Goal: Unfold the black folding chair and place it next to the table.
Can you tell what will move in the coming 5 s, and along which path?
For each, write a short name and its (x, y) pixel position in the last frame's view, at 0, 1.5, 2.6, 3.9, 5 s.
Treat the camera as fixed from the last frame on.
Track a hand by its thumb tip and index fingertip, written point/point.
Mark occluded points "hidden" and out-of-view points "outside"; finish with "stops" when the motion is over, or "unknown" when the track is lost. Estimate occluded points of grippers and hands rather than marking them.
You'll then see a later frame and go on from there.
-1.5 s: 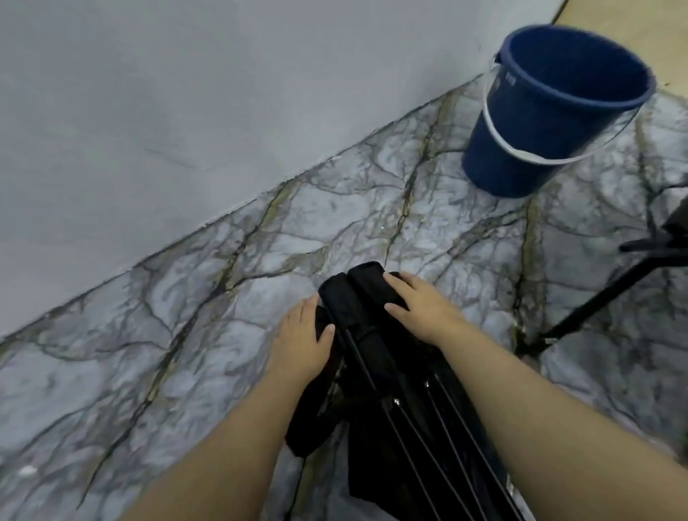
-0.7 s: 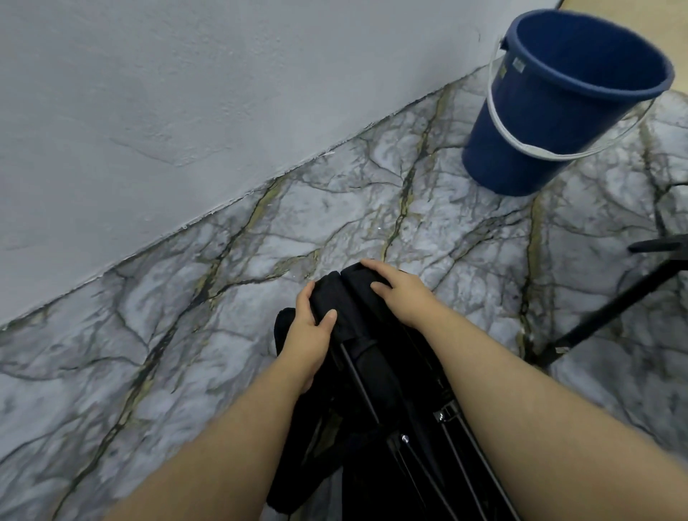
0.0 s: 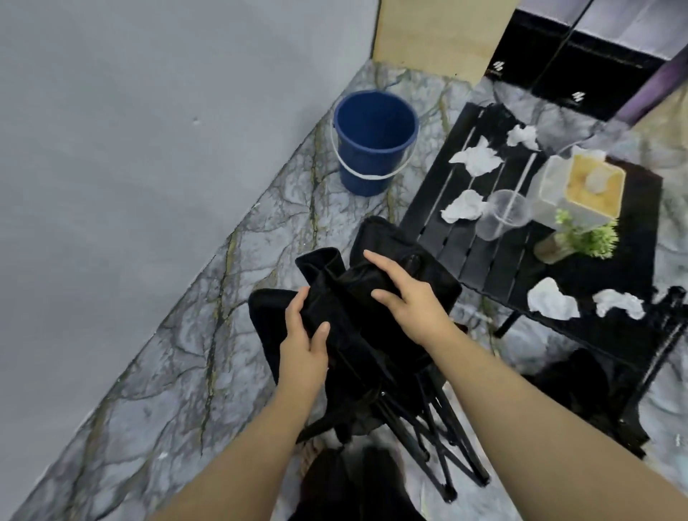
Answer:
black folding chair: (371, 349) (435, 451) (341, 451) stops
left hand: (330, 321)/(312, 286) outside outside outside outside
right hand: (382, 292)/(372, 251) outside unknown

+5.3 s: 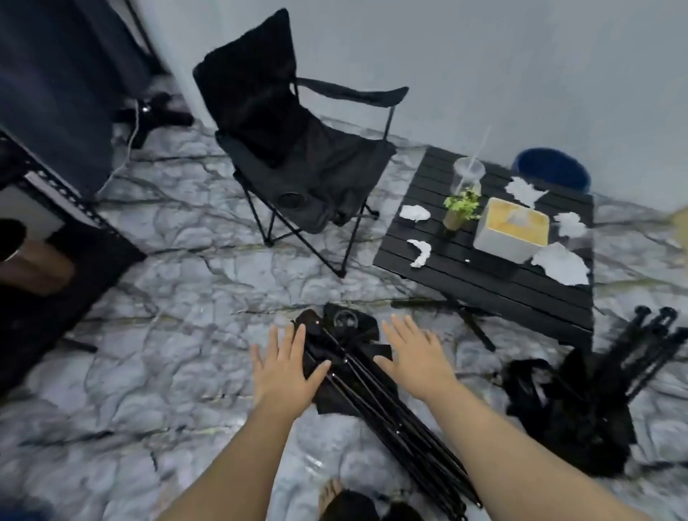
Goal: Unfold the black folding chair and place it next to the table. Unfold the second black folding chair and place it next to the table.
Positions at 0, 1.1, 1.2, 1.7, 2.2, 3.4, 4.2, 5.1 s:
black folding chair: (376, 397) (337, 356) (334, 355) (335, 355) (360, 379) (416, 429) (332, 439) (332, 439)
left hand: (332, 360)/(300, 317) (304, 333)/(289, 325) (302, 332)/(287, 327) (300, 332)/(289, 325) (321, 360)/(300, 337) outside outside outside
right hand: (375, 351)/(384, 316) (312, 322)/(311, 310) (311, 323)/(309, 310) (313, 321)/(307, 305) (357, 331)/(342, 300) outside outside outside

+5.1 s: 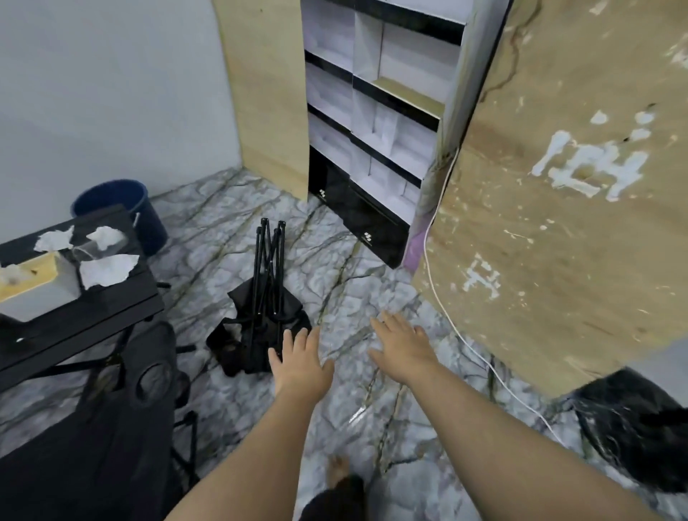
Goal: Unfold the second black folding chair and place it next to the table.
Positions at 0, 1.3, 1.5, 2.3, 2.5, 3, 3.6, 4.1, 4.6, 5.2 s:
black folding chair: (261, 312) (261, 312) (261, 312) (261, 312) (266, 334) (264, 333) (253, 245) (235, 163) (247, 144) (257, 164)
left hand: (329, 347)/(313, 316) (208, 198)/(181, 204) (192, 225)/(167, 238) (276, 332)/(277, 350) (269, 355)/(271, 374) (269, 351)/(265, 366) (249, 239)/(242, 246) (239, 146)/(217, 133) (272, 139)/(260, 112) (297, 144)/(293, 140)
right hand: (367, 337)/(371, 307) (215, 176)/(194, 173) (193, 203)/(169, 208) (250, 329)/(242, 346) (250, 359)/(243, 373) (251, 359)/(246, 373) (209, 240)/(204, 250) (190, 107)/(174, 104) (221, 80)/(213, 63) (253, 98)/(246, 99)

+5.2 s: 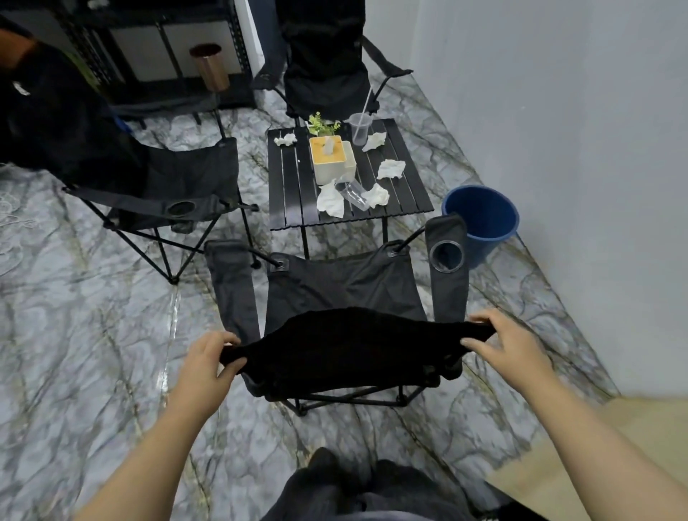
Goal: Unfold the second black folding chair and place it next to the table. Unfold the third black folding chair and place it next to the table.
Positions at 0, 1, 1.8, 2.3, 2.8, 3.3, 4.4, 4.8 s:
black folding chair: (346, 322) (362, 289) stops
left hand: (246, 357)/(240, 346) (263, 302)/(254, 274) (300, 271)/(290, 247) (299, 268)/(291, 247) (308, 266)/(298, 245) (274, 265)/(261, 245) outside outside
right hand: (463, 337)/(464, 323) (453, 283)/(461, 262) (471, 255)/(478, 236) (472, 257)/(477, 251) (472, 247)/(475, 227) (420, 233)/(420, 223) outside outside

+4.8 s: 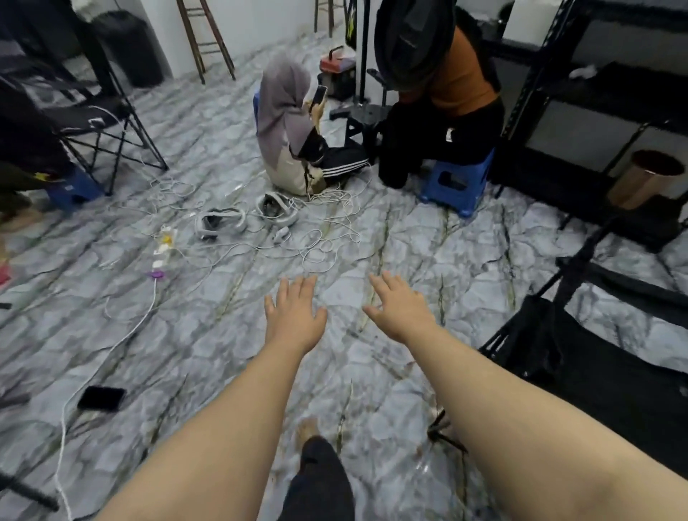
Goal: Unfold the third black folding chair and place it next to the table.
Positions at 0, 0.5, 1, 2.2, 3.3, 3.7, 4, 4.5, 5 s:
left hand: (324, 294)/(313, 265) (406, 182)/(411, 164) (530, 159)/(545, 151) (670, 248)/outside outside (653, 170)/(672, 164) (666, 141)/(684, 132) outside outside
right hand: (366, 294)/(373, 265) (431, 194)/(451, 184) (539, 182)/(568, 185) (626, 349)/(580, 381) outside (677, 187)/outside (684, 160)/outside outside outside

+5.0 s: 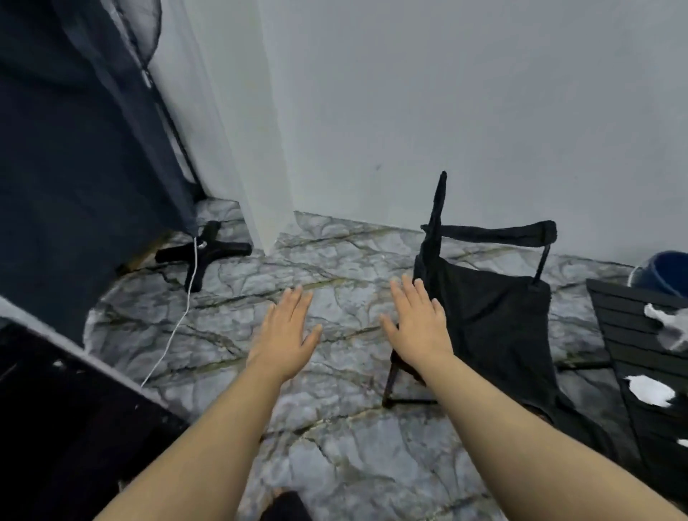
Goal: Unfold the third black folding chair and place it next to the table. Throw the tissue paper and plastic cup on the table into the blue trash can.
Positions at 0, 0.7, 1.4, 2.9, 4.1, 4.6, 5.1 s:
left hand: (323, 312)/(312, 279) (432, 204)/(445, 195) (439, 171)/(458, 178) (498, 158)/(511, 155) outside outside outside
right hand: (383, 305)/(397, 273) (421, 246)/(448, 258) (431, 233)/(457, 272) (518, 178)/(540, 181) outside (678, 286)/outside (664, 314)/(676, 319)

